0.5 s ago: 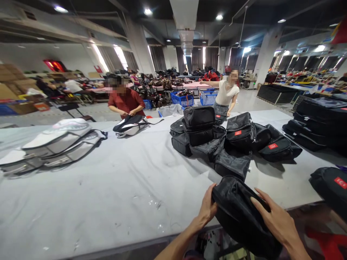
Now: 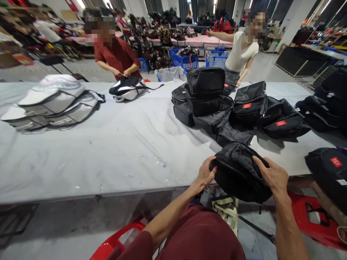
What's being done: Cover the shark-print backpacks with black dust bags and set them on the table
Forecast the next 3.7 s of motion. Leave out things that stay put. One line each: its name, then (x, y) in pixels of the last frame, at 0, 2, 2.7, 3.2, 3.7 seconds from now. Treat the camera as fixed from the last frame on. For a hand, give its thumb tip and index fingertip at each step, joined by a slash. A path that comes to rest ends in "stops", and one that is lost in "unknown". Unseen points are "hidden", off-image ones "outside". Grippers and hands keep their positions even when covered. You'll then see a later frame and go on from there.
black backpack with pink print: (240, 173) (225, 186) (236, 192) (268, 251) (291, 256)
left hand: (216, 168)/(216, 158) (210, 219)/(223, 200) unknown
right hand: (255, 159)/(260, 162) (245, 158)/(242, 153) (250, 207)/(250, 194) outside outside

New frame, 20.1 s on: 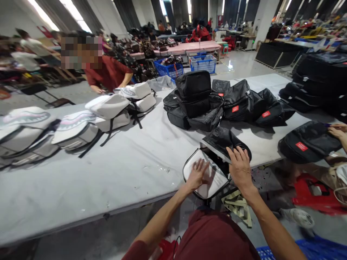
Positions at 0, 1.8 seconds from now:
white backpack with black lining: (217, 160) (294, 208)

